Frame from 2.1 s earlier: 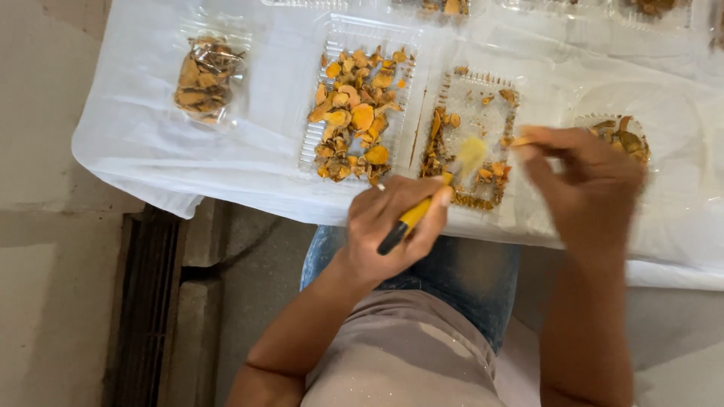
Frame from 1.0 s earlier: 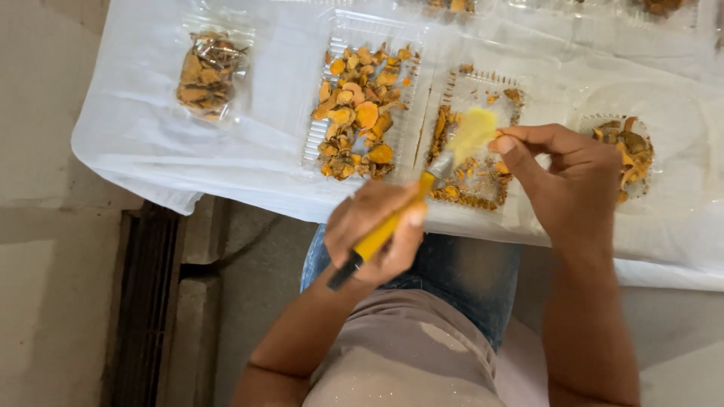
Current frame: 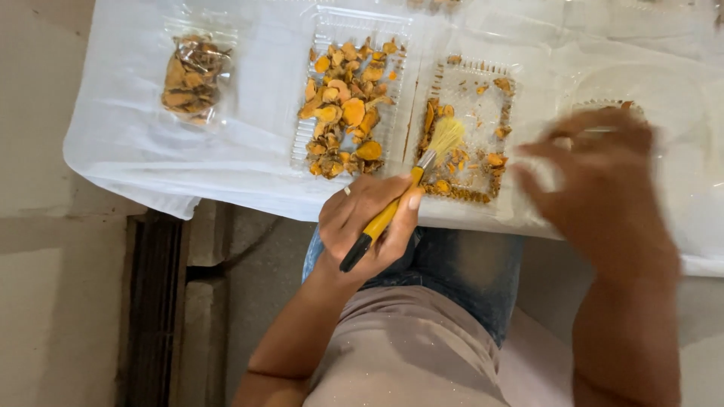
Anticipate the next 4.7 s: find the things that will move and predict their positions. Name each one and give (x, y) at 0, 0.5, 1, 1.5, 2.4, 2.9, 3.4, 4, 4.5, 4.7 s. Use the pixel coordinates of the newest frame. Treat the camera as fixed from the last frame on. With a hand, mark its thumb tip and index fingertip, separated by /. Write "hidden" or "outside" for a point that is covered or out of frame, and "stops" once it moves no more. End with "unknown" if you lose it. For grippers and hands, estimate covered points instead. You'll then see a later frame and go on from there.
yellow paintbrush with black tip: (403, 194) (396, 198) (423, 213) (377, 187) (396, 193) (408, 187) (375, 180) (365, 182) (378, 197) (402, 202)
small dried turmeric slice: (496, 161) (484, 145) (494, 131) hidden hidden hidden hidden hidden hidden hidden
small dried turmeric slice: hidden hidden hidden hidden (476, 115) (514, 134) hidden hidden hidden hidden
left hand: (416, 198)/(406, 182) (409, 208)/(400, 194) (430, 224)/(426, 207) (387, 191)/(378, 174) (404, 200)/(399, 183) (418, 193)/(421, 178) (385, 187)/(377, 168) (376, 187)/(366, 171) (378, 222)/(369, 202) (414, 208)/(414, 190)
right hand: (531, 164)/(532, 151) (494, 152)/(492, 144) (499, 148)/(498, 135) (613, 149)/(621, 131) (474, 122)/(474, 112) (531, 135)/(531, 133) (484, 157)/(479, 140) (433, 168)/(421, 144) (493, 154)/(485, 131) (504, 150)/(499, 136)

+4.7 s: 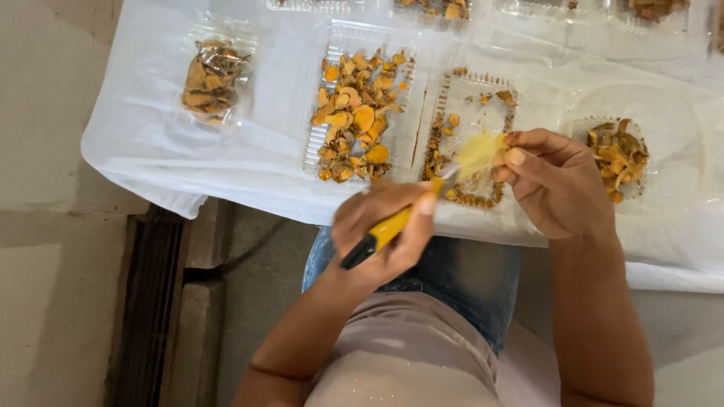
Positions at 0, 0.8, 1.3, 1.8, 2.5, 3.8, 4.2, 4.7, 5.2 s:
yellow paintbrush with black tip: (419, 203) (351, 175) (354, 176) (418, 201) (396, 182) (415, 187) (385, 184) (425, 190) (408, 177)
dried turmeric pieces: hidden hidden hidden (494, 147) (596, 156) hidden hidden hidden hidden
left hand: (430, 209)/(430, 193) (353, 182)/(345, 166) (360, 181)/(353, 165) (432, 203)/(427, 192) (405, 190)/(397, 171) (425, 198)/(418, 181) (395, 190)/(389, 173) (431, 195)/(425, 181) (415, 186)/(410, 168)
right hand: (516, 159)/(511, 146) (464, 147)/(460, 131) (448, 175)/(446, 169) (495, 151)/(496, 141) (595, 154)/(609, 149) (501, 140)/(526, 146) (456, 166)/(464, 156) (500, 137)/(509, 127) (610, 134)/(610, 121)

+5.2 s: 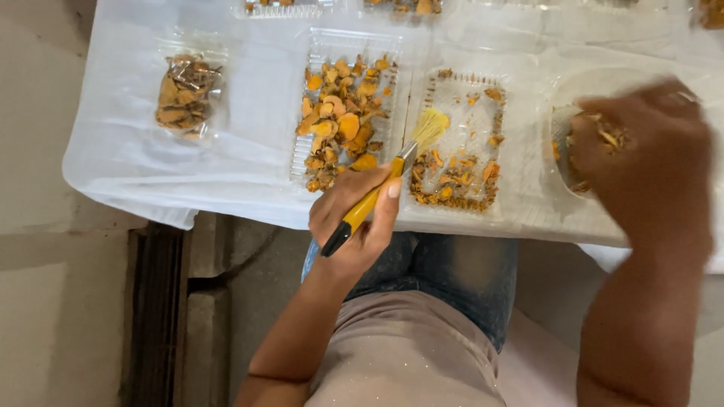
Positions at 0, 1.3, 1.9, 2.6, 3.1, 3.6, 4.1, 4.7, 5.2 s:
yellow paintbrush with black tip: (386, 182) (372, 184) (363, 181) (411, 189) (370, 188) (361, 191) (392, 202) (403, 183) (415, 200)
small dried turmeric slice: (439, 122) (439, 122) (442, 121) (489, 125) hidden hidden hidden hidden hidden
left hand: (393, 191)/(387, 173) (380, 190)/(374, 177) (370, 186)/(366, 173) (376, 221)/(410, 194) (377, 201)/(368, 178) (368, 200)/(357, 182) (399, 212)/(392, 189) (415, 194)/(411, 181) (422, 207)/(418, 194)
right hand: (583, 119)/(582, 106) (615, 133)/(622, 131) (443, 126)/(442, 119) (493, 131)/(495, 123) (542, 136)/(544, 122) (423, 174)/(421, 152) (506, 150)/(507, 131) (495, 144)/(498, 126) (512, 139)/(515, 129)

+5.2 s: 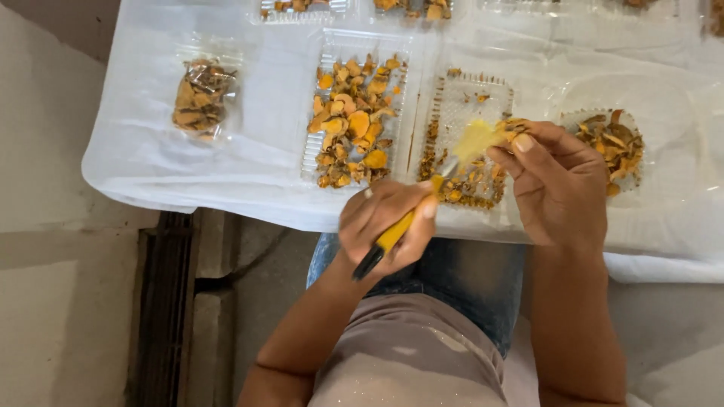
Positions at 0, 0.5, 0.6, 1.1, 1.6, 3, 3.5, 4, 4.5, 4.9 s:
yellow paintbrush with black tip: (424, 201) (424, 196) (404, 184) (387, 181) (388, 181) (410, 177) (424, 180) (393, 172) (401, 170) (505, 155)
clump of dried turmeric slices: (512, 130) (509, 135) (531, 135) hidden hidden hidden hidden hidden hidden hidden
dried turmeric pieces: hidden hidden hidden hidden hidden (498, 123) (514, 116) hidden hidden hidden
left hand: (431, 207)/(427, 195) (420, 211)/(431, 187) (411, 197)/(415, 179) (397, 190)/(392, 172) (396, 187)/(391, 173) (418, 184)/(417, 174) (433, 188)/(426, 180) (402, 177)/(398, 166) (413, 175)/(411, 161) (527, 159)/(498, 176)
right hand: (522, 143)/(525, 133) (513, 150)/(521, 135) (541, 145)/(545, 134) (537, 164)/(559, 144) (460, 178)/(464, 174) (493, 141)/(500, 123) (514, 128)/(514, 112) (640, 121)/(642, 109) (539, 148)/(533, 112) (533, 219)/(525, 208)

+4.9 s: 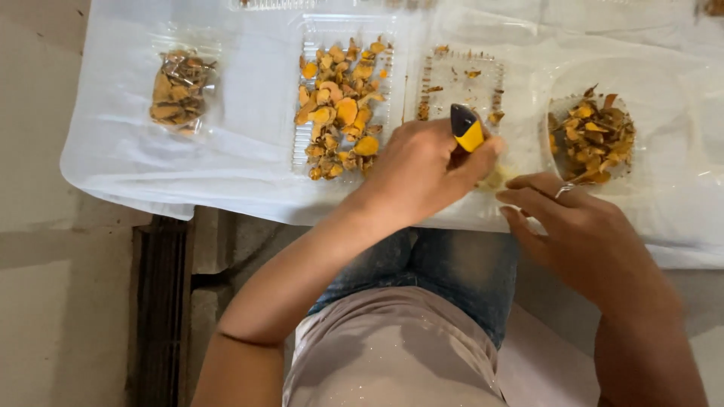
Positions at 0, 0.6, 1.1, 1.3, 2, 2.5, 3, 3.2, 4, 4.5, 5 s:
yellow paintbrush with black tip: (475, 144) (457, 120) (466, 77) (467, 65) (502, 103) (501, 98) (476, 92) (484, 123) (354, 100) (307, 131) (356, 104)
left hand: (495, 148)/(470, 166) (471, 127)/(444, 149) (478, 81)/(446, 95) (468, 62)/(453, 79) (513, 105)/(505, 107) (515, 97)/(504, 89) (499, 91)/(485, 110) (500, 123)/(488, 128) (371, 94)/(372, 97) (316, 123)/(321, 125) (368, 111)/(367, 95)
right hand: (512, 210)/(503, 198) (511, 208)/(507, 197) (508, 205)/(503, 195) (505, 206)/(499, 196) (501, 209)/(498, 201) (498, 218)/(493, 207) (499, 220)/(494, 207) (496, 221)/(490, 208) (515, 120)/(502, 87) (448, 84)/(450, 87) (477, 76)/(477, 56)

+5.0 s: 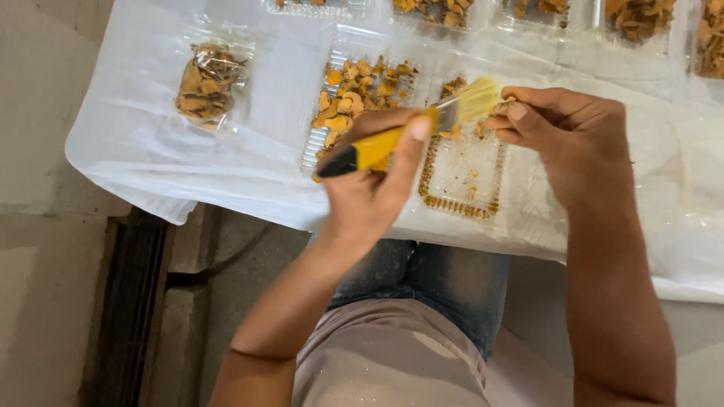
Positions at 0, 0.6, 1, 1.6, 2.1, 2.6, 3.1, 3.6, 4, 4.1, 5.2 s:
yellow paintbrush with black tip: (409, 129) (425, 146) (387, 143) (376, 147) (403, 134) (437, 141) (398, 137) (385, 145) (396, 137) (412, 138) (370, 130)
dried turmeric pieces: (505, 107) (536, 115) hidden hidden hidden hidden hidden hidden hidden hidden hidden
dried turmeric pieces: hidden hidden hidden hidden (509, 108) (528, 105) hidden hidden hidden hidden hidden
small dried turmeric slice: hidden hidden hidden hidden hidden hidden (492, 117) (484, 121) (488, 98) (488, 102) hidden
left hand: (422, 136)/(421, 121) (437, 146)/(434, 141) (398, 146)/(396, 131) (387, 148)/(383, 136) (411, 144)/(408, 127) (440, 146)/(439, 137) (409, 141)/(406, 129) (396, 146)/(392, 136) (405, 144)/(398, 124) (426, 145)/(423, 127) (375, 132)/(374, 122)
right hand: (510, 113)/(509, 93) (551, 119)/(551, 107) (611, 148)/(613, 132) (456, 134)/(456, 130) (516, 109)/(516, 90) (533, 110)/(536, 96) (617, 148)/(619, 149) (504, 126)/(498, 126) (499, 108)/(503, 102) (492, 110)/(498, 104) (435, 131)/(464, 66)

